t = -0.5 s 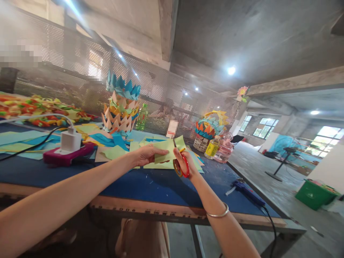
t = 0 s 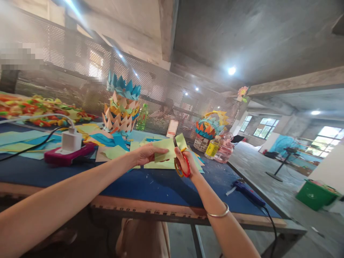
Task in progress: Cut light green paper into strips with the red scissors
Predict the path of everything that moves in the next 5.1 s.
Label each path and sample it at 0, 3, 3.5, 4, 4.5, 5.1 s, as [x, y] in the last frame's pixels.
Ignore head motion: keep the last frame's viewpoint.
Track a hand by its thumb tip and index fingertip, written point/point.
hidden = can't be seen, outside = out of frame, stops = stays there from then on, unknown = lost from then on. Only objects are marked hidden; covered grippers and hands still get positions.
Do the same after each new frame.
red-handled scissors: [181, 160] [204, 169] stops
left hand: [170, 152]/[169, 149] [168, 150]/[165, 147] [168, 156]/[165, 157] [166, 149]/[167, 144] [165, 147]/[164, 146] [169, 152]/[167, 149]
right hand: [175, 150]/[179, 166] [172, 140]/[169, 144] [173, 150]/[176, 155] [173, 151]/[175, 154] [167, 154]/[168, 155] [170, 152]/[171, 154]

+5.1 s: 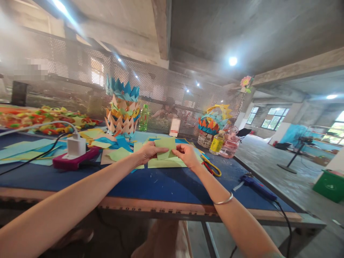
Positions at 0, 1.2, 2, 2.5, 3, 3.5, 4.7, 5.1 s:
red-handled scissors: [209, 165] [206, 153] [182, 157] stops
light green paper square: [166, 148] [159, 142] [158, 139] [158, 139] [159, 139] [159, 140] [159, 140] [162, 143]
left hand: [170, 150]/[169, 147] [164, 144]/[161, 142] [162, 140]/[160, 139] [163, 141]/[161, 140] [164, 141]/[161, 140] [164, 142]/[162, 140] [164, 141]/[162, 140] [167, 144]/[164, 143]
right hand: [172, 151]/[174, 152] [205, 153]/[209, 147] [176, 152]/[177, 157] stops

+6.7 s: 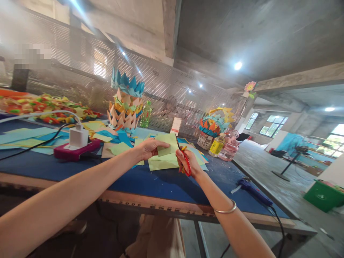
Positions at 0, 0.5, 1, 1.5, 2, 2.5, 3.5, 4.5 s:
left hand: [171, 146]/[169, 144] [171, 146]/[169, 145] [172, 146]/[169, 144] [174, 150]/[172, 147] [174, 150]/[172, 147] [173, 153]/[173, 149] [171, 144]/[170, 143] [168, 140]/[165, 139]
right hand: [176, 151]/[180, 160] [176, 151]/[179, 162] [173, 154]/[179, 160] [177, 150]/[183, 166] [178, 150]/[182, 167] [183, 144]/[183, 153] [178, 149]/[181, 152] [181, 144]/[178, 152]

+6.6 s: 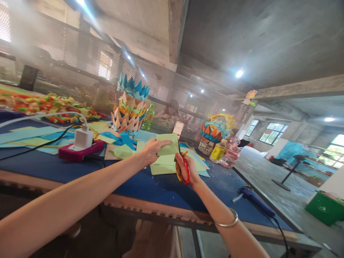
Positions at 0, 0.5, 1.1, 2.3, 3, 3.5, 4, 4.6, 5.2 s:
red-handled scissors: [183, 165] [183, 165] [184, 165] [184, 165] [186, 164] [190, 160] [189, 161] [187, 161] [184, 163]
light green paper square: [168, 144] [168, 144] [169, 146] [169, 148] [171, 150] [172, 152] [171, 151] [170, 147] [164, 139]
left hand: [173, 141]/[169, 142] [173, 142]/[169, 142] [174, 144]/[172, 144] [176, 147]/[173, 146] [177, 150]/[172, 148] [177, 157]/[177, 154] [175, 151]/[173, 149] [176, 150]/[173, 146] [171, 142]/[169, 139]
right hand: [176, 154]/[176, 163] [176, 155]/[175, 164] [177, 154]/[176, 165] [178, 154]/[177, 165] [181, 153]/[182, 171] [180, 152]/[181, 153] [179, 154]/[180, 156] [176, 154]/[179, 159] [177, 155]/[176, 161]

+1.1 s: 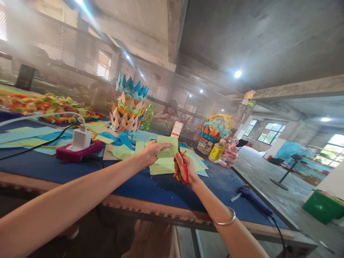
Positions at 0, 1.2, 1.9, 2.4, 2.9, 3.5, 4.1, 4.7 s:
red-handled scissors: [182, 165] [182, 165] [185, 164] [188, 160] [188, 161] [185, 161] [183, 163] [182, 164]
light green paper square: [168, 146] [168, 148] [170, 150] [170, 152] [170, 151] [168, 147] [162, 140] [163, 141]
left hand: [173, 144]/[170, 144] [175, 147]/[171, 146] [176, 150]/[171, 148] [176, 157]/[176, 154] [173, 151]/[172, 149] [175, 150]/[172, 146] [170, 142]/[168, 139] [170, 143]/[168, 141]
right hand: [176, 154]/[175, 165] [177, 154]/[175, 165] [179, 153]/[181, 171] [179, 152]/[180, 153] [177, 154]/[179, 156] [175, 154]/[178, 159] [175, 155]/[174, 161] [173, 156]/[174, 163]

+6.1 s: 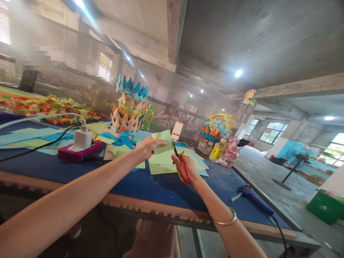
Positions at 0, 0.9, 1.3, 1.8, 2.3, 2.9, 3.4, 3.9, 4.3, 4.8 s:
red-handled scissors: [182, 164] [206, 172] [211, 173] stops
light green paper square: [163, 141] [162, 141] [165, 146] [171, 147] [165, 153] [165, 156] [174, 151] [172, 148] [161, 135] [175, 150]
light green paper square: hidden hidden hidden hidden [183, 147] [181, 147] [178, 153] [176, 153] [182, 145] hidden
left hand: [169, 143]/[168, 141] [169, 144]/[166, 140] [172, 147]/[169, 145] [173, 148]/[169, 148] [160, 158]/[158, 152] [163, 153]/[160, 154] [172, 144]/[170, 147] [170, 146]/[166, 149] [161, 136]/[157, 137] [172, 146]/[171, 148]
right hand: [173, 155]/[175, 164] [208, 166]/[209, 164] [172, 156]/[172, 157] [179, 151]/[178, 154] [191, 148]/[190, 150] [190, 149]/[188, 151] [185, 151]/[184, 153] [180, 153]/[180, 157] [187, 150]/[186, 155] [180, 154]/[179, 157]

